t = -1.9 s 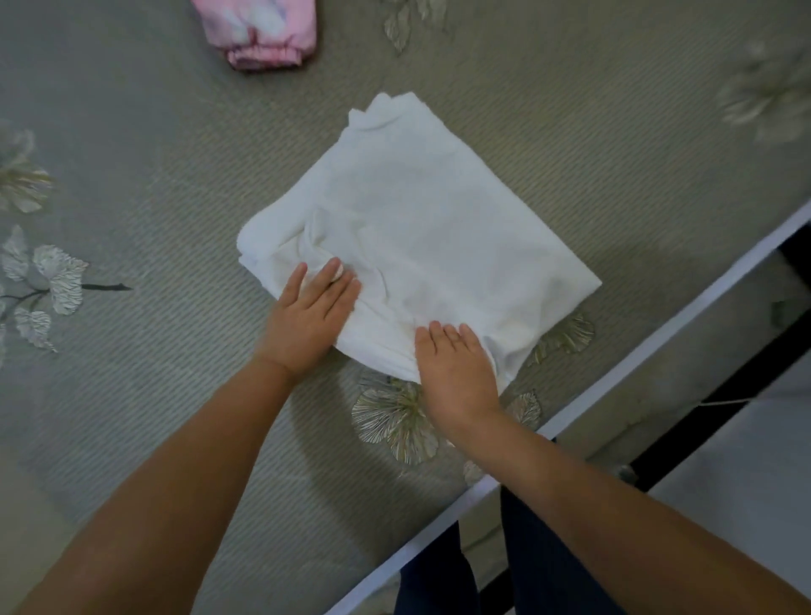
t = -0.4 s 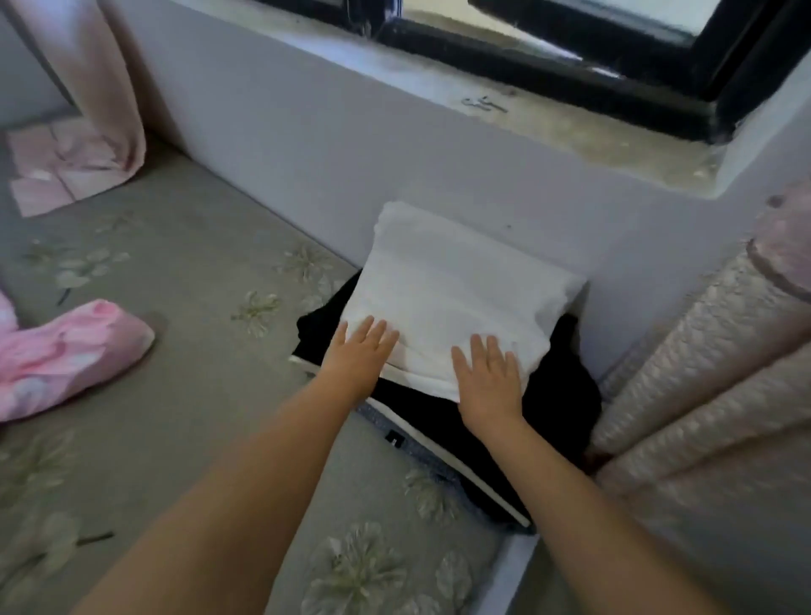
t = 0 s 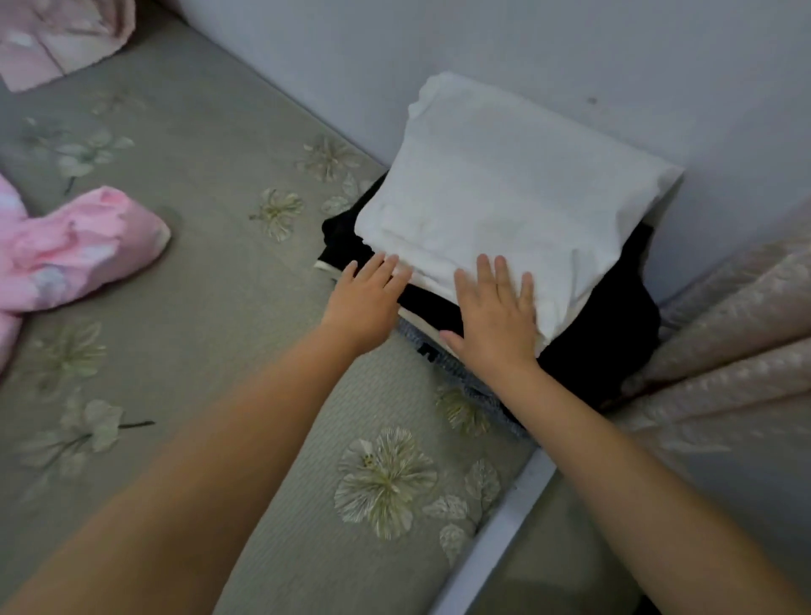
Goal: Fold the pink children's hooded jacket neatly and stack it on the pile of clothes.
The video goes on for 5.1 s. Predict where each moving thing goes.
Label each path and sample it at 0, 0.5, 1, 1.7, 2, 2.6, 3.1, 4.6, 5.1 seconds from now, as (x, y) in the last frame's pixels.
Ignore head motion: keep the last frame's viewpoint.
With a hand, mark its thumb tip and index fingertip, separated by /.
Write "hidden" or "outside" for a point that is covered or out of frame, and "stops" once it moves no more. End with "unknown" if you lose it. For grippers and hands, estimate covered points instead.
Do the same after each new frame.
pink children's hooded jacket: (63, 260) (63, 260) (63, 260) outside outside (52, 604) (36, 606) hidden outside
left hand: (395, 297)/(406, 257) (16, 545)/outside outside outside outside (291, 572)/(239, 559) outside unknown
right hand: (439, 324)/(460, 261) (125, 454)/(116, 411) outside (111, 508)/(92, 503) (236, 603)/(202, 593) (345, 516)/(317, 500) (261, 474)/(241, 448) outside outside

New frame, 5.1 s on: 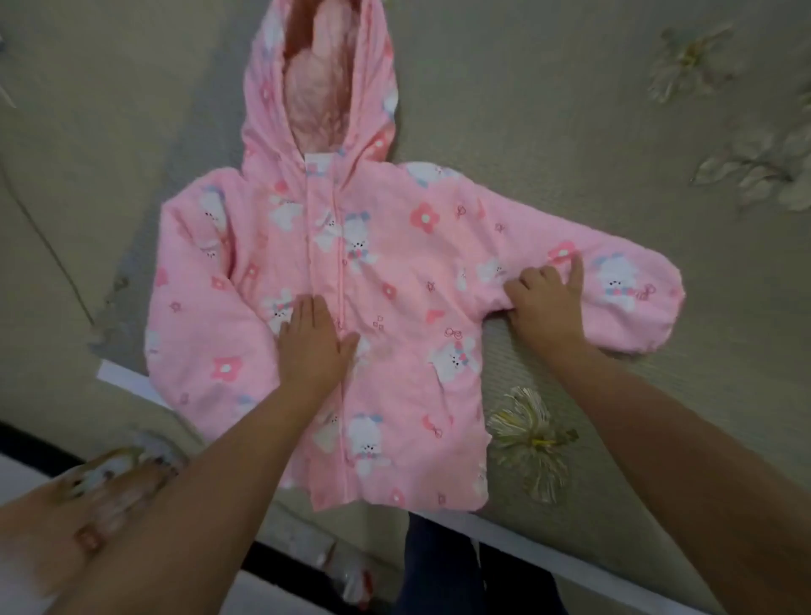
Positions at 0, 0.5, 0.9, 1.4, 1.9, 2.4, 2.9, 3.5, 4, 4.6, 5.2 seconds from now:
pink children's hooded jacket: (355, 311) (561, 321) (605, 318) (616, 321) (594, 319) (589, 309) (583, 301) (582, 320) (583, 339) (588, 377) (547, 433)
left hand: (347, 331)/(312, 292) (565, 315)/(563, 288) (505, 313)/(523, 299) (650, 207)/(632, 195) (444, 189)/(430, 168) (557, 229)/(523, 198) (540, 213)/(498, 205) (552, 223)/(527, 191) (571, 334)/(584, 277) (516, 407)/(520, 395) (472, 493)/(524, 430)
right hand: (513, 316)/(517, 293) outside/(805, 341) outside outside (622, 348)/(618, 314) (755, 203)/(733, 194) (709, 80)/(708, 84) (704, 289)/(691, 301) (725, 277)/(703, 271) (710, 379)/(705, 364) (544, 551)/(560, 474)

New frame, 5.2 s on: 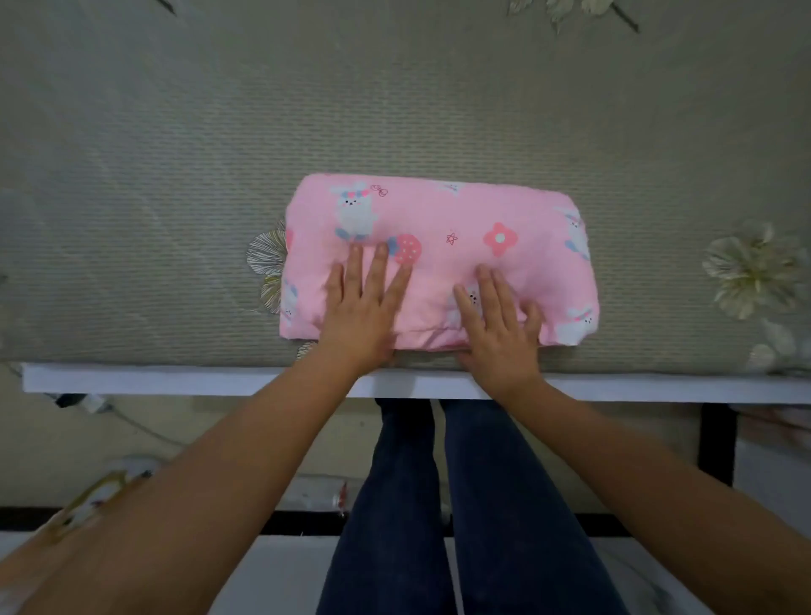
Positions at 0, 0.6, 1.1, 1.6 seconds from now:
pink children's hooded jacket: (437, 262) (430, 251) (657, 138) hidden
left hand: (395, 339)/(408, 257) (376, 344)/(387, 270) (557, 176)/(568, 139) unknown
right hand: (471, 365)/(458, 292) (472, 270)/(460, 270) (687, 227)/(703, 156) unknown

